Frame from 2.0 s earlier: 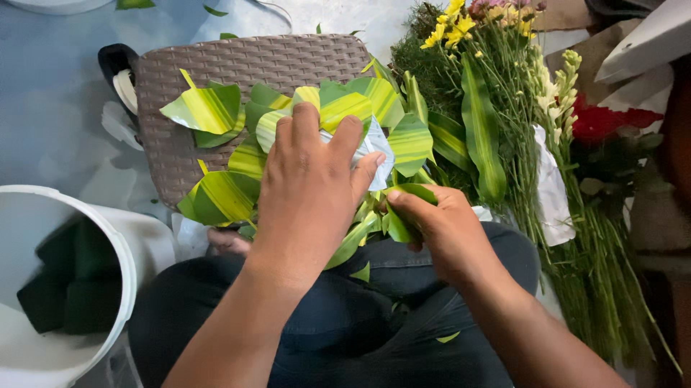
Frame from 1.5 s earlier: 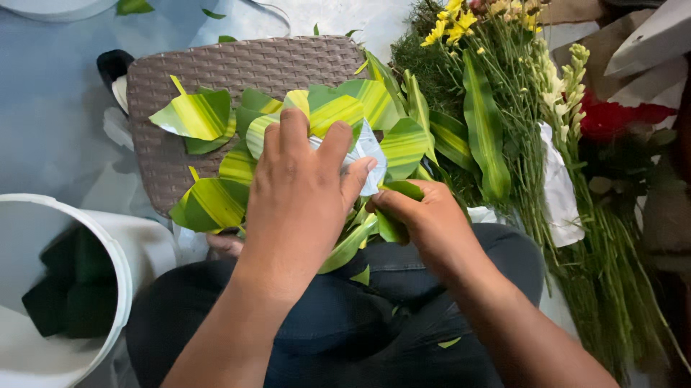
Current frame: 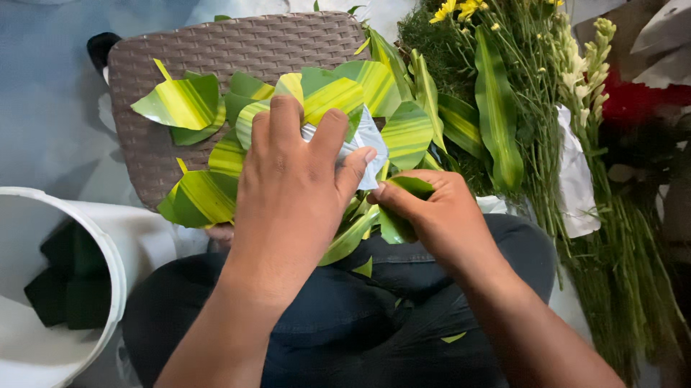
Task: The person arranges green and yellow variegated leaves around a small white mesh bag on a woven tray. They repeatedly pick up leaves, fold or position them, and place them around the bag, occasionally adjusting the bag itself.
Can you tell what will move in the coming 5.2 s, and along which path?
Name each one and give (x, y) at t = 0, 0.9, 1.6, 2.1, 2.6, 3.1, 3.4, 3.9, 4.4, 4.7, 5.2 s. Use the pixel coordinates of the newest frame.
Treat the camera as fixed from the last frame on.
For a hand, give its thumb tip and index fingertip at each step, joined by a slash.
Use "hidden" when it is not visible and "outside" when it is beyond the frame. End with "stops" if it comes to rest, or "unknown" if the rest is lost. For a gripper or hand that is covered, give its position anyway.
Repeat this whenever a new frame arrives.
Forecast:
foam block wrapped in white plastic: (348, 149) (347, 150) (347, 151) (347, 149) (348, 149) (325, 150) (325, 150) (335, 153) stops
cut green and yellow leaf: (402, 209) (396, 207) (402, 208) (396, 198) (391, 192) (382, 212) (382, 212) (401, 168) (406, 163) stops
cut green and yellow leaf: (331, 100) (331, 101) (331, 102) (332, 101) (332, 99) (402, 163) (447, 188) (426, 254) (380, 228) (379, 233) (371, 224)
left hand: (365, 154)/(332, 130) (363, 157)/(333, 129) (363, 155)/(333, 127) (363, 155)/(334, 125) (364, 155)/(334, 121) (378, 187)/(379, 177) (323, 179)/(342, 133) (360, 169)/(333, 147) (355, 189)/(335, 145) (336, 204)/(336, 138) (328, 196)/(334, 135)
right hand: (375, 188)/(406, 218) (366, 186)/(374, 208) (374, 181)/(367, 194) (363, 172)/(404, 198) (372, 174)/(377, 197) (466, 208)/(444, 132) (436, 194)/(434, 177) (412, 252)/(442, 238) (366, 209)/(361, 212) (363, 207)/(369, 227) (359, 195)/(363, 206)

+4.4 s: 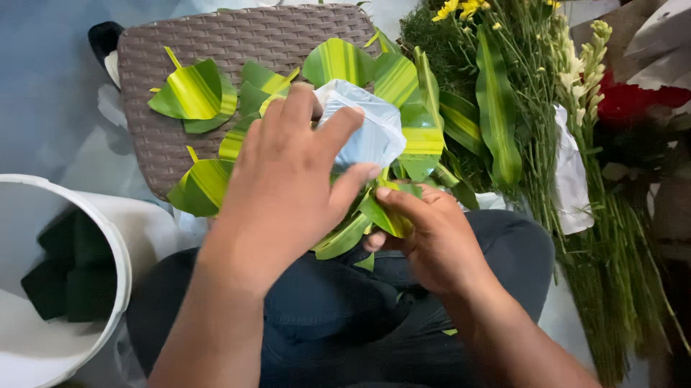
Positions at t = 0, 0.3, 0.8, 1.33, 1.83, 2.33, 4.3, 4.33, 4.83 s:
foam block wrapped in white plastic: (360, 127) (356, 129) (357, 128) (359, 127) (359, 128) (378, 122) outside outside outside
foam block wrapped in white plastic: hidden hidden hidden hidden hidden hidden (140, 356) (140, 356) outside
cut green and yellow leaf: (391, 210) (389, 215) (381, 207) (386, 196) (387, 191) (399, 198) hidden hidden hidden
left hand: (368, 169)/(350, 126) (349, 184)/(352, 118) (341, 177)/(349, 116) (340, 175)/(351, 115) (340, 175)/(352, 118) (395, 169)/(363, 85) outside outside outside
right hand: (377, 191)/(371, 194) (374, 190)/(379, 209) (369, 179)/(373, 189) (373, 179)/(367, 164) (376, 180)/(367, 171) (461, 219)/(462, 212) (448, 207)/(454, 203) (446, 208)/(455, 206) (426, 222)/(429, 216)

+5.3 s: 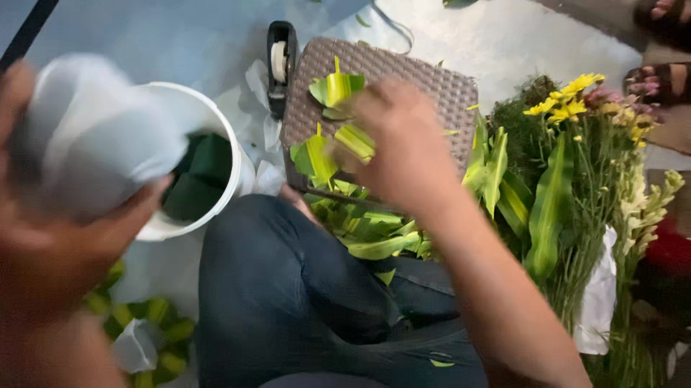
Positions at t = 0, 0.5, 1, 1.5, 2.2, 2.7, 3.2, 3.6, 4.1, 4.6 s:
foam block wrapped in white plastic: (188, 190) (312, 9) (343, 94) (397, 142) (401, 144) (400, 152) (398, 153) (398, 153) (402, 150) (392, 151)
cut green and yellow leaf: hidden (371, 128) (406, 119) (491, 147) (466, 180) (441, 179) (456, 174) (443, 171) (439, 169) (432, 164)
small pile of cut leaves: (362, 140) (416, 99) (424, 86) (431, 97) stops
right hand: (335, 144)/(332, 110) (374, 143)/(367, 104) (383, 124)/(394, 98) (502, 135)/(513, 124) (465, 170)/(477, 163) (450, 160)/(437, 160) (439, 165)/(448, 143) (429, 155)/(436, 138) (426, 160)/(431, 141) (420, 166)/(420, 142)

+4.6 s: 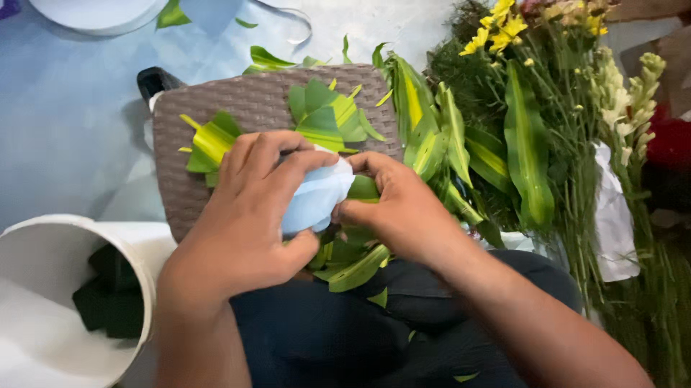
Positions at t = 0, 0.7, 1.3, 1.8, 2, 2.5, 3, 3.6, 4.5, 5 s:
foam block wrapped in white plastic: (313, 192) (321, 186) (321, 186) (321, 186) (327, 186) (311, 190) (311, 192) (317, 193) (294, 195) (294, 195)
cut green and yellow leaf: (362, 194) (387, 112) (317, 116) stops
cut green and yellow leaf: (214, 142) (222, 137) (173, 128) (438, 204) (399, 212) (369, 208) (372, 210) (360, 213) (364, 206) (364, 206)
cut green and yellow leaf: hidden hidden (212, 155) (212, 155) (212, 155) (212, 155) (212, 155) (212, 155) (181, 152) (372, 215)
left hand: (306, 230)/(333, 165) (202, 134)/(146, 104) (131, 155)/(109, 156) (298, 192)/(293, 145) (328, 188)/(339, 167) (345, 197)/(346, 170) (345, 204)/(347, 168) (337, 188)/(343, 158) (164, 151)/(152, 150) (285, 217)/(284, 168)
right hand: (342, 213)/(333, 179) (354, 112)/(361, 100) (184, 184)/(200, 87) (421, 202)/(423, 218) (390, 210)/(406, 224) (362, 205)/(367, 222) (355, 206)/(355, 220) (341, 207)/(346, 222) (415, 153)/(414, 161) (358, 229)/(355, 234)

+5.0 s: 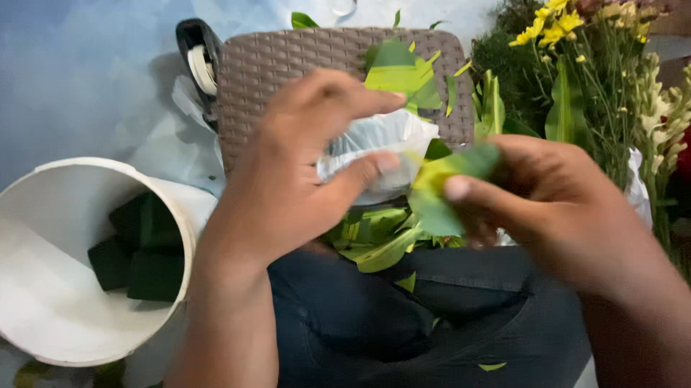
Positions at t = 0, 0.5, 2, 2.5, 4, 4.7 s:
cut green and yellow leaf: (448, 185) (426, 218) (417, 220) (414, 217) (407, 220) (407, 209)
left hand: (393, 167)/(398, 115) (400, 180)/(367, 141) (398, 183)/(372, 138) (396, 184)/(375, 136) stops
right hand: (444, 196)/(436, 202) (415, 209)/(413, 217) (391, 188)/(390, 198) (392, 187)/(395, 204) (393, 193)/(396, 211) (391, 183)/(403, 206)

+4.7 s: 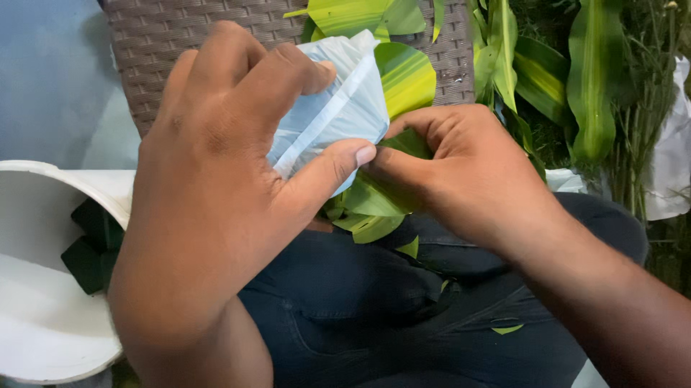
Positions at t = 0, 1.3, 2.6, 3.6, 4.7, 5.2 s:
foam block wrapped in white plastic: (327, 110) outside (291, 112) (301, 114) (302, 112) (269, 78)
cut green and yellow leaf: (406, 80) outside hidden hidden hidden hidden
cut green and yellow leaf: (387, 178) (127, 42) (309, 199) (330, 200) (326, 200) (292, 177)
cut green and yellow leaf: hidden (258, 148) (410, 145) (396, 149) (452, 82) hidden
left hand: (361, 157)/(321, 83) (50, 67)/outside (314, 183)/(324, 77) (310, 193)/(329, 79) (305, 183)/(329, 82) (326, 119)/(324, 91)
right hand: (360, 150)/(378, 177) (279, 182)/(298, 138) (415, 128)/(392, 132) (360, 134)/(352, 173) (354, 115)/(358, 139) unknown

